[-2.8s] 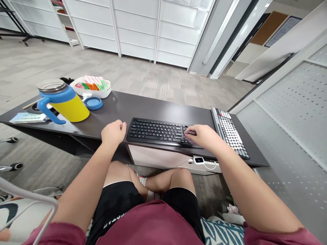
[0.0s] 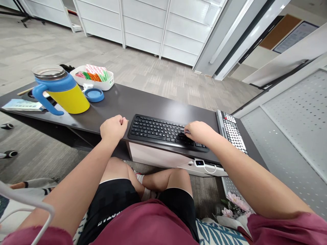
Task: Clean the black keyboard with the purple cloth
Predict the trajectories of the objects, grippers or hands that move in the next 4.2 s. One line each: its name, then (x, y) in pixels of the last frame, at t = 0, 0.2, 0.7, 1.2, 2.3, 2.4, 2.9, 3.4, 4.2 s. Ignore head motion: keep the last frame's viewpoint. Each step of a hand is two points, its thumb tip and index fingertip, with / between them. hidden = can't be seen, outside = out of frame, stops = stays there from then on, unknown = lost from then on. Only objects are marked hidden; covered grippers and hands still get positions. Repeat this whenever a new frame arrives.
purple striped cloth: (187, 134) (185, 134) (182, 134) (182, 134) (175, 133) (174, 133) (168, 132) (163, 132) (153, 131)
right hand: (188, 133)/(188, 136) (187, 133)/(187, 135) (183, 132)/(183, 134) (183, 132)/(183, 133) (176, 131)/(177, 134) (176, 131)/(176, 134) (172, 130)/(171, 133) (166, 129)/(165, 132) (153, 128)/(154, 130)

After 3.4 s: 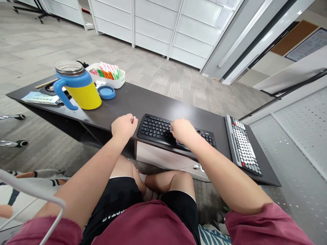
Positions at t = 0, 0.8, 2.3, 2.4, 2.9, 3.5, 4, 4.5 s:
purple striped cloth: (172, 133) (162, 131) (170, 143) (178, 147) (176, 211) (180, 203) (208, 153) (205, 132)
black keyboard: (176, 134) (176, 134) (176, 134) (176, 134) (176, 134) (176, 134) (178, 134) (174, 123)
left hand: (135, 118)/(132, 124) (135, 119)/(133, 125) (134, 118)/(131, 125) (134, 118)/(131, 124) (174, 197)/(173, 189) (173, 187)/(168, 192) (157, 136)/(146, 124) (165, 129)/(150, 112)
right hand: (175, 130)/(174, 133) (162, 128)/(162, 130) (171, 134)/(166, 133) (180, 138)/(174, 137) (171, 198)/(167, 196) (181, 199)/(174, 195) (208, 152)/(205, 150) (204, 129)/(202, 129)

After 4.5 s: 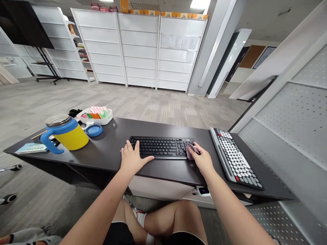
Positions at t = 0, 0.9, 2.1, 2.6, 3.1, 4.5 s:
purple striped cloth: (191, 151) (193, 133) (183, 130) stops
black keyboard: (161, 148) (164, 133) stops
left hand: (152, 156)/(136, 142) (135, 117)/(136, 123) (140, 120)/(139, 124) stops
right hand: (189, 149)/(189, 149) (195, 130)/(195, 131) (182, 130)/(181, 130) stops

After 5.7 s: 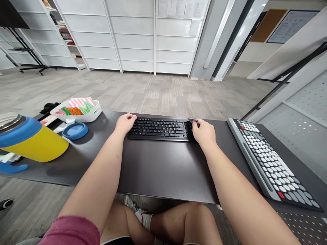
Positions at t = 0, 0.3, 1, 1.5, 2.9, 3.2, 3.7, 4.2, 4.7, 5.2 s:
purple striped cloth: (193, 124) (192, 123) (193, 123) (192, 123) (188, 126) (186, 126) (183, 129) (197, 119) (186, 127) (184, 130)
right hand: (194, 121)/(192, 122) (194, 122)/(191, 122) (194, 122)/(191, 122) (193, 122)/(190, 122) (191, 125)/(188, 125) (190, 125)/(187, 126) (187, 127)/(184, 126) (200, 118)/(198, 116) (188, 127)/(183, 125) (187, 128)/(181, 129)

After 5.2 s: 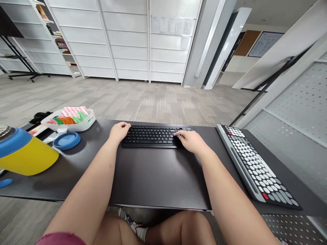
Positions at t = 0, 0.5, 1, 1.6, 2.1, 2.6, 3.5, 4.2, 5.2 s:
purple striped cloth: (177, 137) (193, 125) (179, 133) (180, 134) (180, 132) (175, 134) stops
right hand: (180, 135)/(174, 136) (194, 125)/(192, 122) (183, 133)/(177, 129) (183, 133)/(179, 132) (182, 133)/(178, 130) (178, 134)/(173, 132) stops

